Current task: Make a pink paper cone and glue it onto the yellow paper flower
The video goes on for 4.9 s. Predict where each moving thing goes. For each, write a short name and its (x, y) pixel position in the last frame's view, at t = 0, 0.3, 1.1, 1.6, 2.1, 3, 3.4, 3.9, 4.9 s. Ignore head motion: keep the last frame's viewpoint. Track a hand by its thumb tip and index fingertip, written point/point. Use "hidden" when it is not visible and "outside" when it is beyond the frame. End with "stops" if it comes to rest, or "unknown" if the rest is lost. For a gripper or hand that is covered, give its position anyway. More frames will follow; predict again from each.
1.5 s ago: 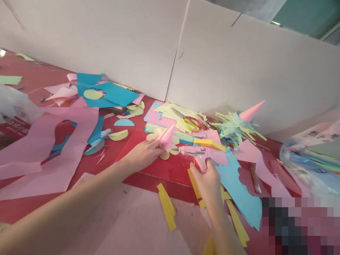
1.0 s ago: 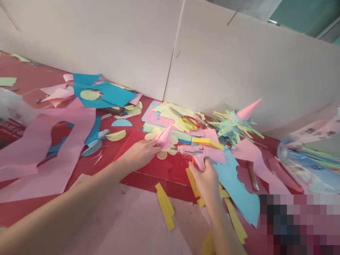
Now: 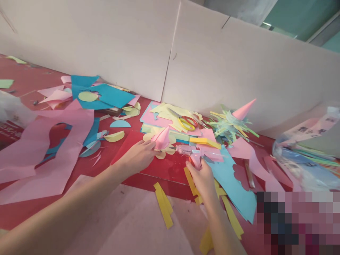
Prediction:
pink paper cone: (163, 139) (163, 139) (163, 137) (163, 135) (162, 129) (165, 133) (163, 137) stops
yellow paper flower: (161, 149) (162, 148) (162, 147) (162, 145) (163, 141) (164, 145) (163, 148) stops
left hand: (152, 153)/(155, 157) (154, 154)/(156, 157) (159, 154)/(162, 154) (155, 149)/(157, 151) (154, 145)/(157, 146) (152, 145)/(158, 146) (151, 148)/(156, 150) (159, 155)/(161, 154) (156, 155)/(160, 157)

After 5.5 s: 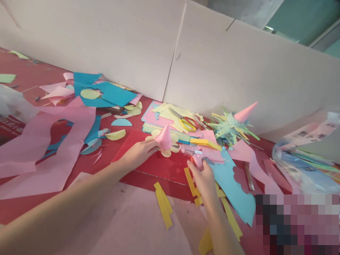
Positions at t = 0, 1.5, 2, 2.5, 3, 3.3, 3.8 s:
pink paper cone: (165, 137) (164, 129) (163, 135) stops
yellow paper flower: (165, 148) (165, 141) (164, 145) stops
pink hot glue gun: (197, 154) (197, 154) (195, 154) (184, 154) stops
right hand: (190, 161)/(192, 162) (189, 160)/(195, 165) (188, 161)/(192, 163) (181, 162)/(186, 162) (182, 162)/(185, 160) stops

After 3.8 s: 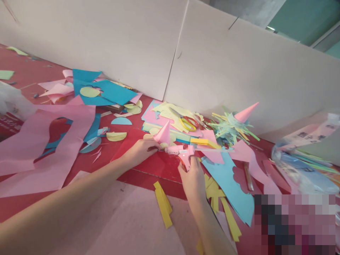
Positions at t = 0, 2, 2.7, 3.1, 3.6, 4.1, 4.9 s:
pink hot glue gun: (183, 154) (189, 154) (188, 154) (188, 154) (190, 154) (198, 153) (200, 153)
left hand: (157, 148)/(162, 150) (157, 148)/(161, 150) (157, 149)/(162, 150) (157, 148)/(162, 150) (157, 148)/(161, 150) (156, 147)/(160, 147) (169, 168)/(170, 155)
right hand: (183, 162)/(185, 159) (188, 162)/(190, 158) (187, 163)/(190, 160) (186, 163)/(189, 160) (186, 162)/(191, 159) (192, 160)/(195, 159) (193, 159)/(196, 159)

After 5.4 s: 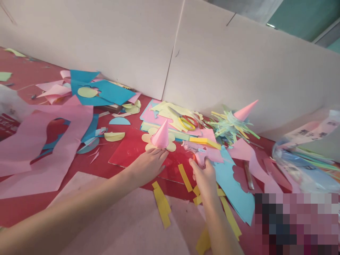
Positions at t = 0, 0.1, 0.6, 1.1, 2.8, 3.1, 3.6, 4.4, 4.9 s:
pink paper cone: (161, 136) (161, 136) (162, 134) (164, 137) (164, 135) (165, 135) (161, 131) (159, 127) (158, 129)
pink hot glue gun: (199, 152) (198, 152) (201, 152) (201, 152) (201, 153) (201, 153) (201, 153) (197, 153) (189, 153)
left hand: (164, 164)/(168, 155) (163, 163)/(168, 155) (160, 143)/(160, 143) (170, 123)/(167, 124) (150, 147)/(157, 147) (155, 150)/(162, 150) (150, 146)/(158, 149) (154, 145)/(160, 147) (156, 146)/(161, 147)
right hand: (191, 158)/(194, 158) (191, 159)/(194, 158) (193, 158)/(198, 160) (193, 157)/(198, 155) (192, 158)/(198, 161) (192, 158)/(198, 162) (192, 157)/(197, 160) (189, 160)/(194, 160) (184, 161)/(190, 160)

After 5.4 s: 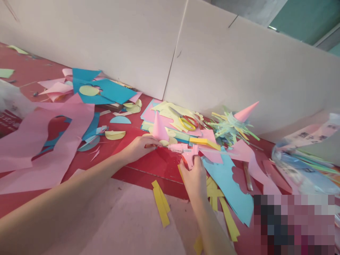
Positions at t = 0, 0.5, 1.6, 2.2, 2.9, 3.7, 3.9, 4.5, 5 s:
pink hot glue gun: (187, 152) (187, 152) (195, 152) (196, 152) stops
left hand: (156, 146)/(162, 146) (155, 146)/(162, 147) (156, 149)/(162, 149) (158, 152)/(163, 153) (157, 146)/(161, 143) unknown
right hand: (183, 160)/(188, 156) (183, 161)/(187, 157) (190, 161)/(195, 159) (191, 161)/(196, 158) (192, 160)/(197, 159) (192, 159)/(196, 157) stops

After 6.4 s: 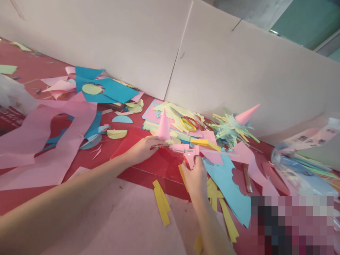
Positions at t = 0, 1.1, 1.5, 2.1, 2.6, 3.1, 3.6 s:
pink paper cone: (164, 127) (164, 127) (165, 131) (165, 134) (165, 134) (163, 131) (163, 131)
yellow paper flower: (165, 139) (165, 139) (166, 142) (166, 146) (167, 146) (163, 144) (164, 142)
pink hot glue gun: (188, 152) (192, 153) (200, 152) stops
left hand: (158, 145)/(168, 146) (158, 145)/(167, 146) (158, 147)/(166, 149) (155, 152)/(163, 151) (160, 152)/(166, 151) (155, 148)/(161, 147) (161, 151)/(166, 150)
right hand: (185, 162)/(189, 159) (187, 160)/(193, 158) (194, 160)/(199, 161) (194, 160)/(199, 161) (193, 159)/(197, 160) stops

